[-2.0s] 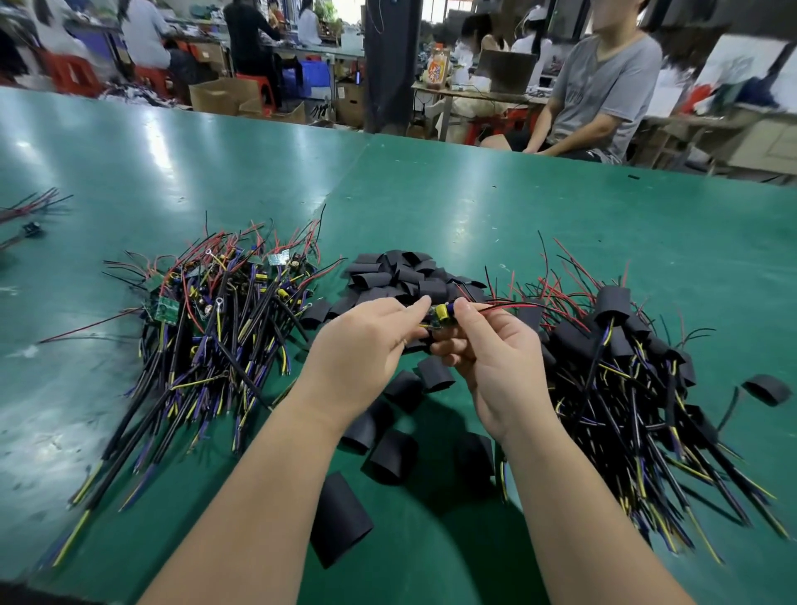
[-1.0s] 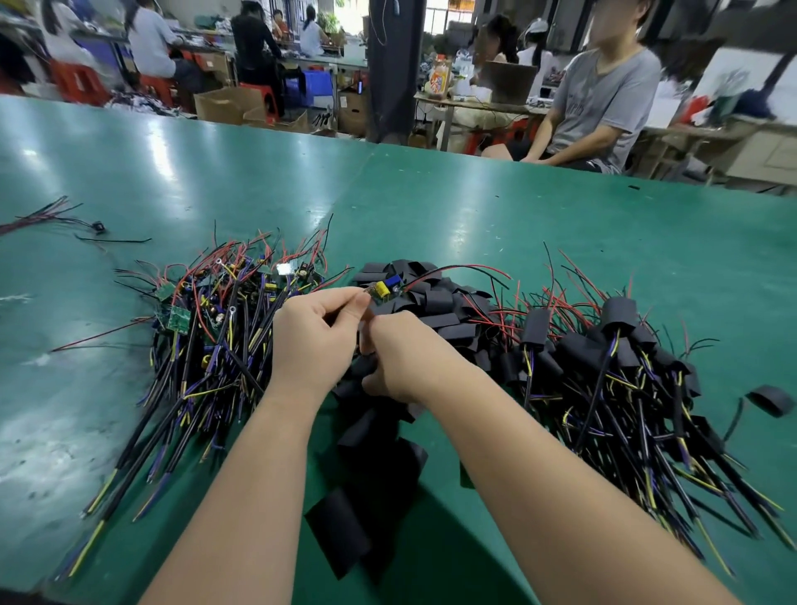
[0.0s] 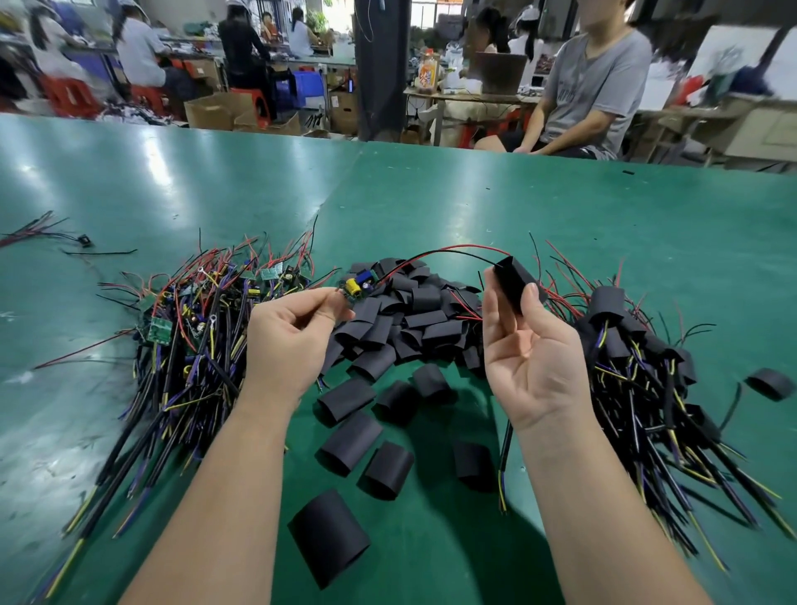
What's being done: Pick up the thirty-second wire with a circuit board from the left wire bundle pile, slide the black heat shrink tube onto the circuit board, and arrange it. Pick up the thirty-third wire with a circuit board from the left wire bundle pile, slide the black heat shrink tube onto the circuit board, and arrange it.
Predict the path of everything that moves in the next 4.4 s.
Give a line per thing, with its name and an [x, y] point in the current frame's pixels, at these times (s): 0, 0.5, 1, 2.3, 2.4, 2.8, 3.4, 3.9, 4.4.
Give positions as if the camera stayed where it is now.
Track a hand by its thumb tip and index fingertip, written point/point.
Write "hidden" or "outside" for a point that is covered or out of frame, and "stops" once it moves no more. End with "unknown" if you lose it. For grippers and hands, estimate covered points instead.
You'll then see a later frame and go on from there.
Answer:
wire with circuit board: [357, 284] [384, 307] [405, 316] [420, 330] [422, 327] [420, 335] [566, 303] [571, 335] [571, 335]
black heat shrink tube: [517, 282] [521, 274] [455, 306] [452, 316] [435, 323] [446, 324] [570, 274] [571, 311] [571, 311]
left hand: [342, 289]/[353, 292] [361, 312]/[373, 308] [384, 316]/[396, 321] [406, 337]/[404, 280] [412, 332]/[414, 296] [413, 332]/[405, 338] [283, 301]/[286, 290] [267, 326]/[254, 302] [250, 288]/[246, 289]
right hand: [516, 284]/[500, 274] [525, 280]/[526, 270] [454, 316]/[444, 296] [414, 318]/[401, 327] [452, 292]/[431, 299] [439, 307]/[437, 292] [545, 272]/[555, 253] [455, 322]/[449, 304] [431, 350]/[420, 345]

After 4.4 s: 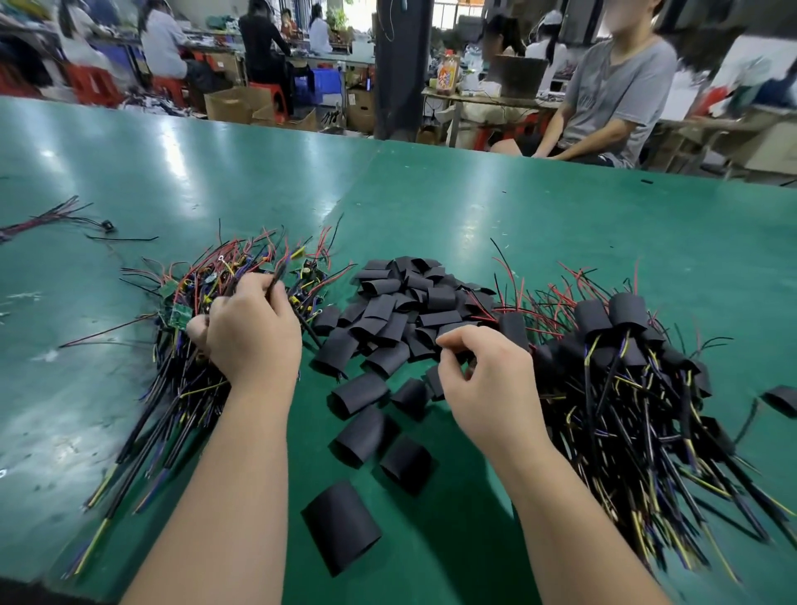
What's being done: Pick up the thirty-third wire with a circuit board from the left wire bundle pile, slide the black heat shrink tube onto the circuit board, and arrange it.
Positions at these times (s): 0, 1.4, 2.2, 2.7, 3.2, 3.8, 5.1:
wire with circuit board: [276, 274] [445, 329] [389, 300] [410, 314] [438, 357] [427, 358] [433, 332]
black heat shrink tube: hidden hidden hidden [479, 296] [610, 294] [593, 288] [488, 324]
left hand: [271, 280]/[267, 281] [434, 343]/[442, 326] [369, 314]/[376, 315] [386, 326]/[393, 326] [417, 358]/[424, 360] [406, 356]/[416, 358] [416, 342]/[416, 351]
right hand: [447, 350]/[437, 345] [456, 320]/[463, 316] [443, 327]/[429, 313] [452, 312]/[478, 315] [647, 280]/[620, 280] [641, 272]/[565, 263] [480, 338]/[477, 308]

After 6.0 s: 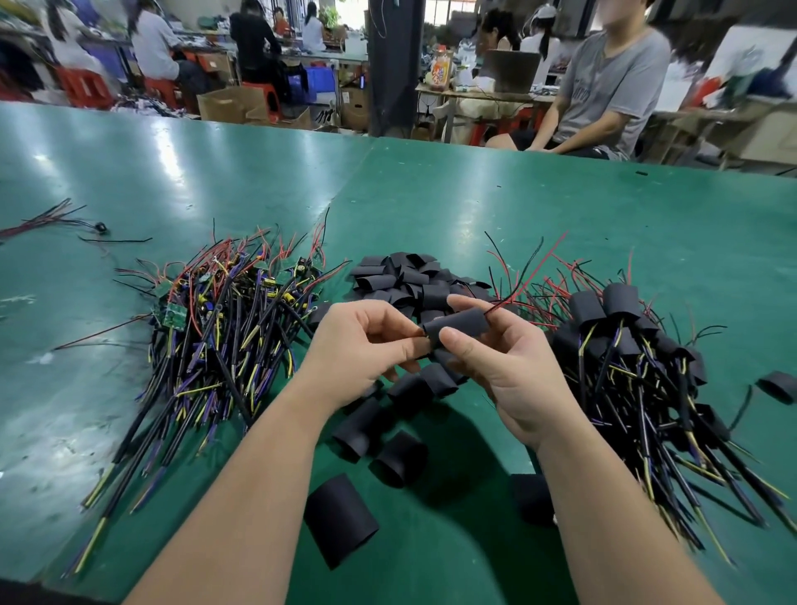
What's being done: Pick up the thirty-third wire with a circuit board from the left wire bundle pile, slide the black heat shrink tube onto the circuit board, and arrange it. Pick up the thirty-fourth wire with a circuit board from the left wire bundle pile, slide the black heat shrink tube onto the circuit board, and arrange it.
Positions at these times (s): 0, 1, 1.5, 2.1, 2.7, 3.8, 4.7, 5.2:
wire with circuit board: [427, 334] [545, 347] hidden hidden hidden hidden hidden hidden
black heat shrink tube: [455, 327] [537, 313] [537, 313] [537, 313] [537, 313] [537, 313] hidden hidden
wire with circuit board: hidden hidden [464, 257] [472, 302] [424, 329] [397, 296] [398, 292] [407, 300]
black heat shrink tube: hidden hidden hidden hidden hidden [441, 365] [581, 282] [577, 279]
left hand: [431, 346]/[420, 339] [287, 321]/[282, 291] [325, 280]/[344, 254] [404, 296]/[426, 318] [400, 292]/[410, 303] [369, 293]/[378, 307] [370, 291]/[382, 301] [381, 298]/[391, 309]
right hand: [445, 336]/[448, 299] [451, 361]/[451, 348] [462, 317]/[470, 277] [481, 315]/[486, 289] [440, 328]/[431, 317] [444, 370]/[459, 359] [591, 269]/[580, 272] [588, 266]/[554, 260]

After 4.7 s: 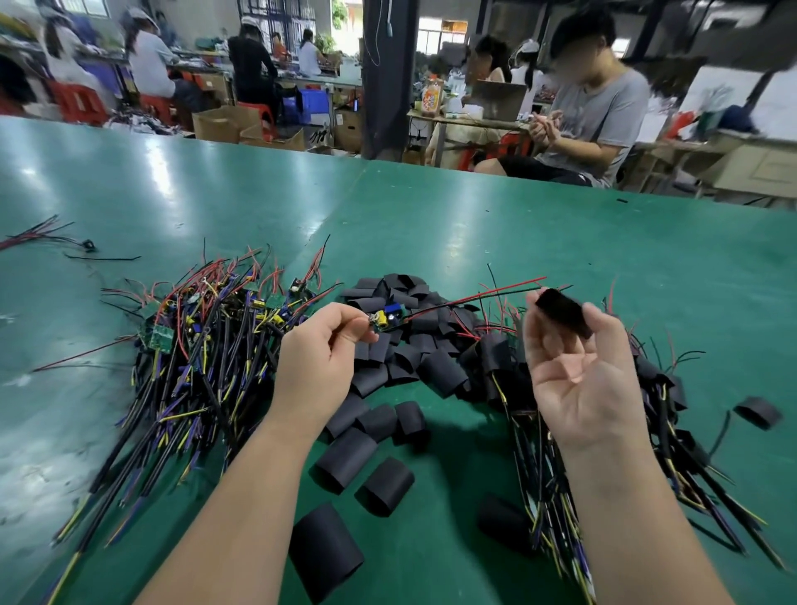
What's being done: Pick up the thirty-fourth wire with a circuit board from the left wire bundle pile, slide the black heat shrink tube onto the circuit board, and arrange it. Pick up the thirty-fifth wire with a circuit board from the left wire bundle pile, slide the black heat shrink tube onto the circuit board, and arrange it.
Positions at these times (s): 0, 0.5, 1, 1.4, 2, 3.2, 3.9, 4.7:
wire with circuit board: [387, 318] [396, 326] [429, 345] [422, 358] [576, 349] hidden hidden hidden
black heat shrink tube: [564, 312] [561, 308] [474, 335] [450, 352] [582, 321] hidden hidden hidden
pile of sleeved wires: [660, 430] [660, 430] [660, 430] [660, 430] [660, 430] [642, 430] [644, 436] [644, 436]
left hand: [359, 316]/[371, 326] [370, 324]/[380, 334] [400, 340]/[408, 353] [416, 356]/[422, 359] [316, 331]/[313, 315] [306, 360]/[279, 326] [252, 341]/[241, 325] [383, 339]/[397, 340]
right hand: [574, 300]/[564, 302] [570, 297]/[539, 289] [476, 346]/[477, 318] [452, 359]/[447, 335] [573, 329]/[572, 314] [539, 396]/[543, 347] [504, 372]/[499, 338] [474, 341]/[468, 330]

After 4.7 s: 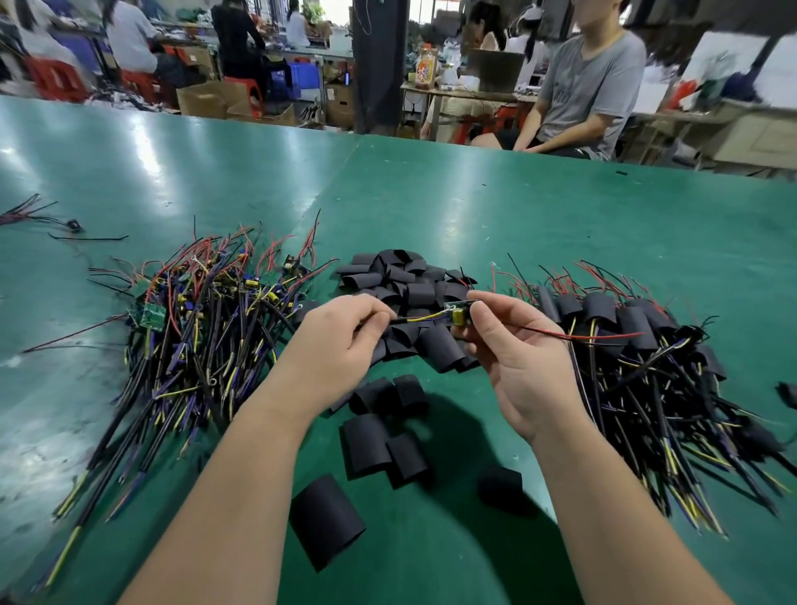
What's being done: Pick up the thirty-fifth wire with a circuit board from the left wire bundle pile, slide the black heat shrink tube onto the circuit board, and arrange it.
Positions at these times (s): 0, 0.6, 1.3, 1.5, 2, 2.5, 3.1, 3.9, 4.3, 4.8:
wire with circuit board: [458, 316] [395, 306] [381, 301] [373, 294] [381, 296] [383, 299] [393, 297] [431, 336] [428, 344] [431, 326]
black heat shrink tube: hidden hidden [458, 343] [500, 310] [558, 282] [558, 281] [523, 289] [462, 318] [456, 337] [461, 325]
left hand: [379, 312]/[393, 312] [378, 317]/[379, 333] [361, 309]/[371, 326] [355, 303]/[370, 320] [361, 305]/[374, 323] [366, 306]/[380, 328] [375, 310]/[388, 333] [415, 340]/[419, 371] [402, 354]/[402, 371] [421, 326]/[433, 335]
right hand: [472, 310]/[466, 299] [447, 349]/[440, 305] [459, 350]/[482, 355] [472, 322]/[522, 338] [582, 275]/[567, 271] [579, 274]/[558, 251] [535, 294]/[524, 259] [464, 313]/[457, 305] [441, 313]/[447, 332] [453, 311]/[452, 311]

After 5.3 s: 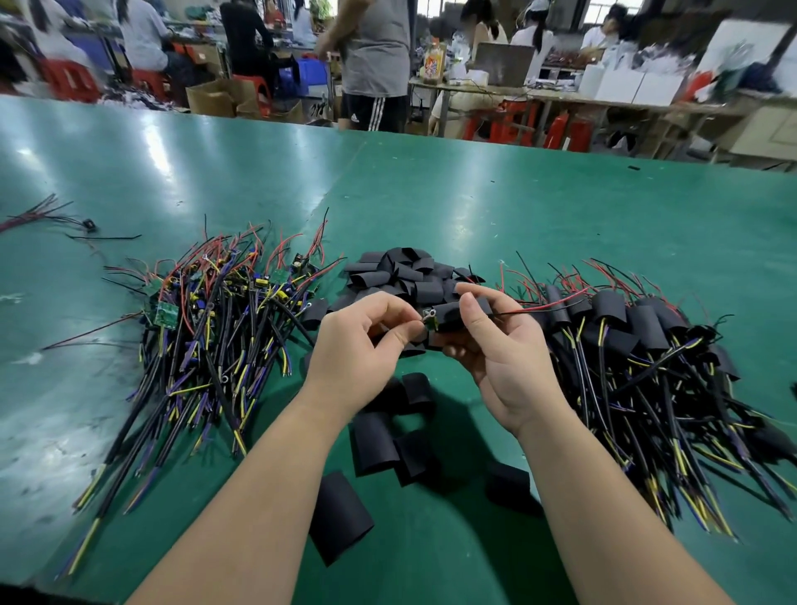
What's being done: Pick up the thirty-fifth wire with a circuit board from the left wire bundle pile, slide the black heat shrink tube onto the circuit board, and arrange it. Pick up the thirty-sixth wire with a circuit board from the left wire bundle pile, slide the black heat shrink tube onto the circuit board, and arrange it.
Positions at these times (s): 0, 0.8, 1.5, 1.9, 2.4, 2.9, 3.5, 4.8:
wire with circuit board: [431, 319] [426, 313] [442, 329] [438, 317] [447, 316] [443, 322] [568, 286] hidden
black heat shrink tube: [462, 313] [458, 312] [474, 329] [473, 314] [480, 311] [473, 315] [571, 255] hidden
left hand: [419, 323]/[421, 325] [412, 315]/[417, 317] [428, 329]/[430, 318] [428, 323]/[434, 313] [431, 322]/[440, 313] [430, 324]/[440, 311] [326, 282]/[331, 284] [258, 327]/[249, 298]
right hand: [457, 300]/[454, 289] [452, 325]/[454, 294] [460, 304]/[459, 321] [462, 330]/[472, 298] [477, 315]/[477, 297] [470, 314]/[466, 300] [567, 260]/[587, 252] [505, 338]/[512, 341]

